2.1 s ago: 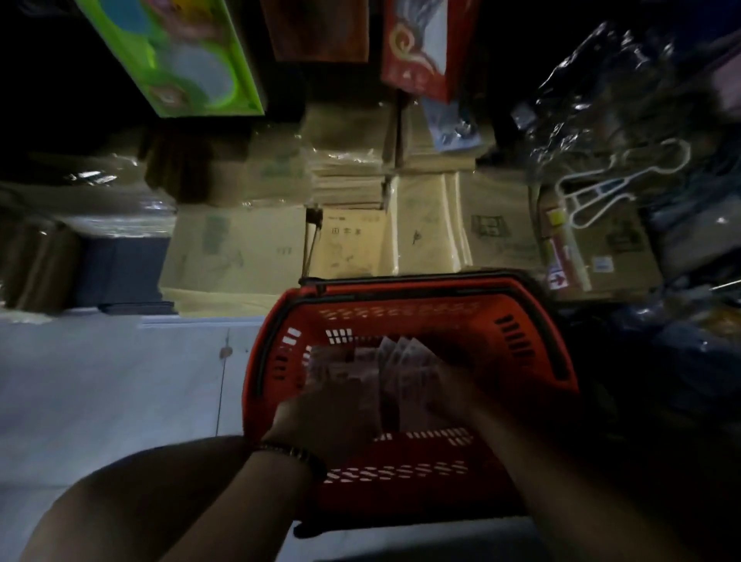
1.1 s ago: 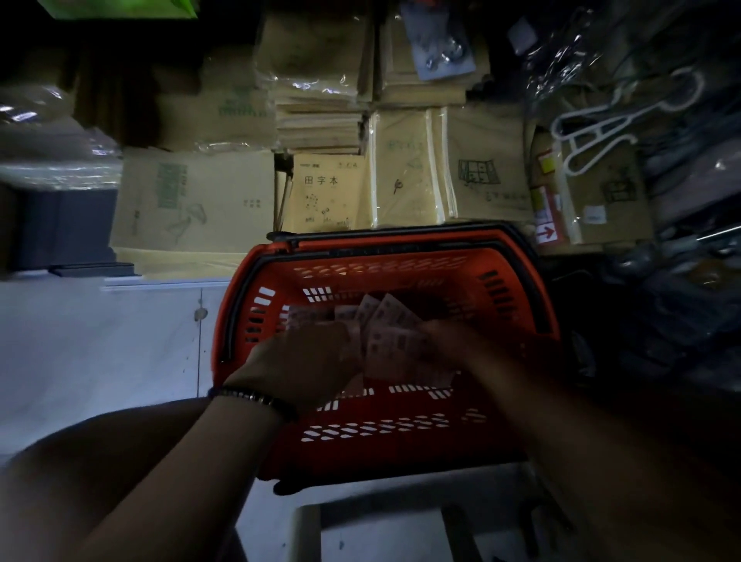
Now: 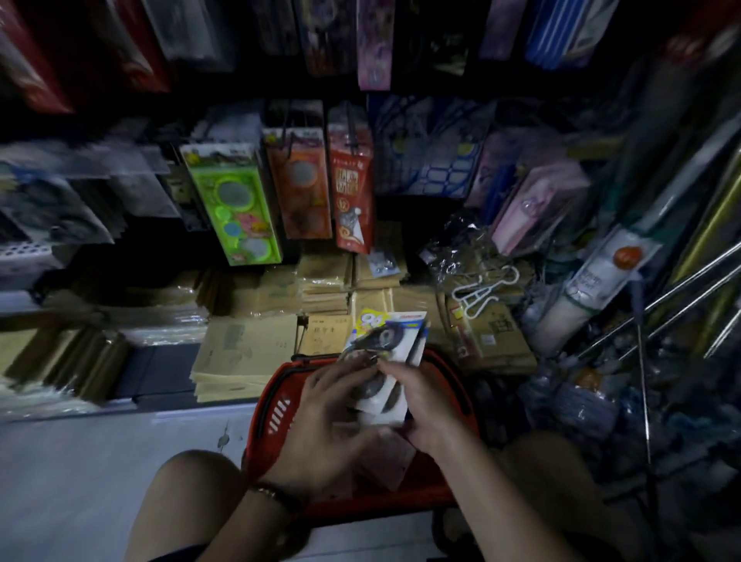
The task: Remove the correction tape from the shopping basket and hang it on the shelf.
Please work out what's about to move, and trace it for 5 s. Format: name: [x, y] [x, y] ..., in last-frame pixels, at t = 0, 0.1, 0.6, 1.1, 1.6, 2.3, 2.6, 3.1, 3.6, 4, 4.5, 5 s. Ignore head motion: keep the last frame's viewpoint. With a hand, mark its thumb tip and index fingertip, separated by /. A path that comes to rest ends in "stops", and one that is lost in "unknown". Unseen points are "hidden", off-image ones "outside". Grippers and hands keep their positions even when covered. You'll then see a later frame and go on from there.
yellow-blue 96 correction tape pack: [380, 353] [378, 355] [359, 321] [305, 79] hidden hidden hidden hidden hidden hidden hidden hidden
yellow-blue 96 correction tape pack: [396, 400] [401, 406] [300, 283] [254, 142] outside outside outside outside outside outside outside outside
left hand: [385, 417]/[374, 365] [345, 375]/[334, 342] [333, 330]/[331, 298] [302, 205]/[293, 160] outside outside outside outside outside outside outside outside
right hand: [374, 364]/[361, 363] [380, 370]/[367, 358] [389, 317]/[420, 251] [352, 279]/[356, 135] [338, 22]/outside outside outside outside outside outside outside outside

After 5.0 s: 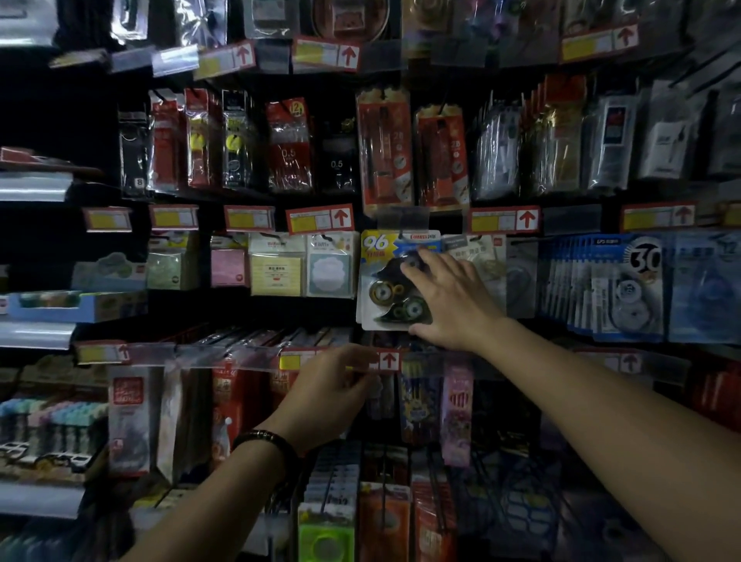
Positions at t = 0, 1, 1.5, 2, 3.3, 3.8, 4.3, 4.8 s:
yellow-blue 96 correction tape pack: [397, 282] hidden hidden hidden hidden hidden [393, 255] [393, 255]
yellow-blue 96 correction tape pack: hidden hidden hidden hidden outside outside outside [407, 502]
white correction tape pack: hidden hidden hidden hidden outside outside outside [496, 525]
left hand: [374, 369]/[381, 358] outside outside outside outside outside outside [432, 545]/[409, 508]
right hand: [405, 330]/[406, 260] outside outside outside outside outside outside outside/[513, 486]

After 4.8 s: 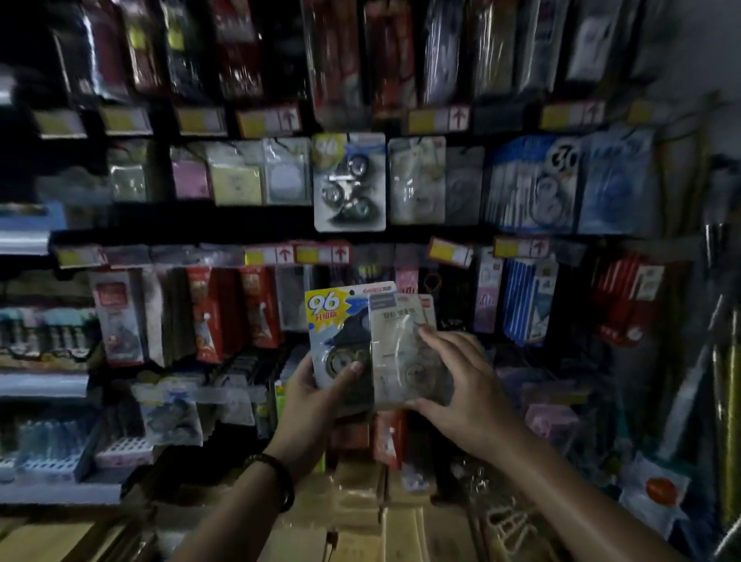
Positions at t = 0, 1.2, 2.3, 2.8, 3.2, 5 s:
yellow-blue 96 correction tape pack: [344, 343] [331, 209] [342, 198] [344, 186] [348, 183] hidden
white correction tape pack: [406, 351] [418, 182] [421, 175] stops
left hand: [359, 366]/[347, 350] [320, 211]/[315, 209] [325, 198]/[327, 198] [329, 191]/[314, 168] [332, 189]/[332, 173] unknown
right hand: [408, 401]/[423, 328] [425, 221]/[430, 165] [342, 235]/[344, 168] [348, 221]/[350, 157] [350, 219]/[352, 156] unknown

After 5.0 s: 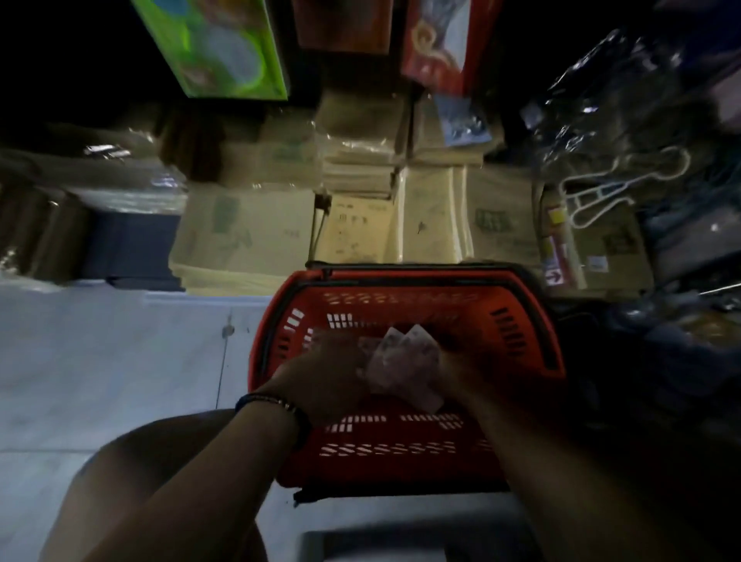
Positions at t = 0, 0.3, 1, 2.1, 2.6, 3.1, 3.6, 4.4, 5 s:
yellow-blue 96 correction tape pack: [386, 352] [386, 352] [374, 353] [524, 112] hidden hidden hidden hidden hidden

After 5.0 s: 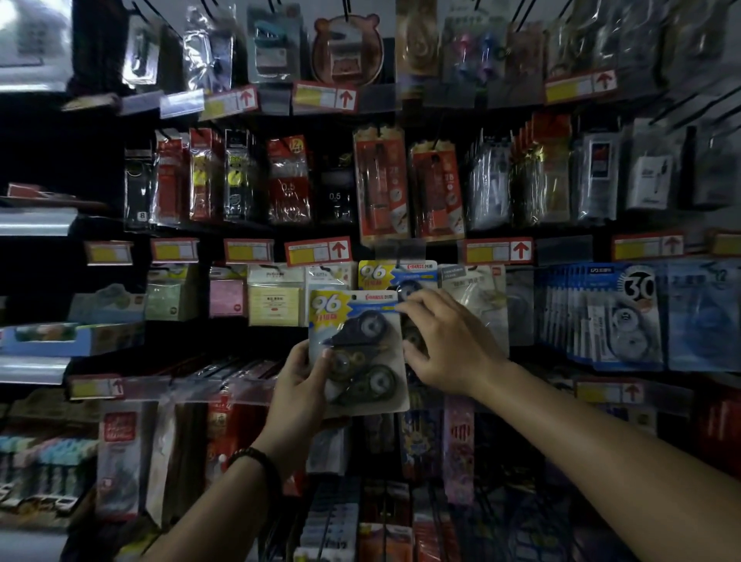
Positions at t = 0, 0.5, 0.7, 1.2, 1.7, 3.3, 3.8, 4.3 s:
yellow-blue 96 correction tape pack: [358, 352] [396, 323] [396, 308] [394, 311] [395, 309] hidden hidden hidden
left hand: [328, 347]/[333, 340] [371, 335]/[361, 316] [371, 343]/[355, 299] [367, 347]/[353, 302] [371, 359]/[363, 326] unknown
right hand: [399, 341]/[398, 301] [398, 374]/[404, 296] [404, 358]/[403, 281] [404, 352]/[398, 282] [404, 351]/[402, 290] unknown

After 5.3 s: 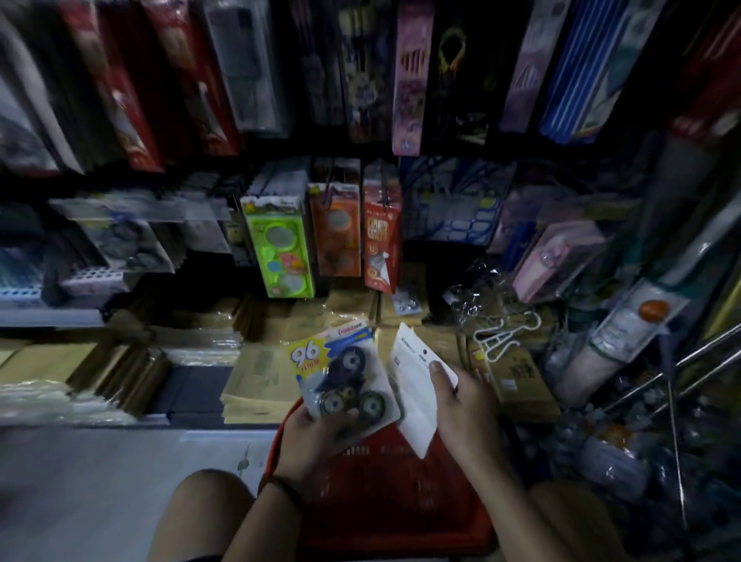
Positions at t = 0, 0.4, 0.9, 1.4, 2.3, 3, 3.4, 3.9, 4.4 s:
yellow-blue 96 correction tape pack: [419, 388] [366, 338] [355, 332] [311, 143] outside outside outside outside hidden
yellow-blue 96 correction tape pack: [344, 382] [343, 330] [291, 262] [223, 60] outside outside outside outside outside
left hand: [362, 415]/[353, 398] [384, 397]/[382, 356] [321, 317]/[321, 300] [271, 130]/[278, 118] outside outside outside outside outside
right hand: [435, 362]/[429, 362] [360, 352]/[361, 342] [384, 386]/[370, 299] [341, 230]/[319, 83] outside outside outside outside outside

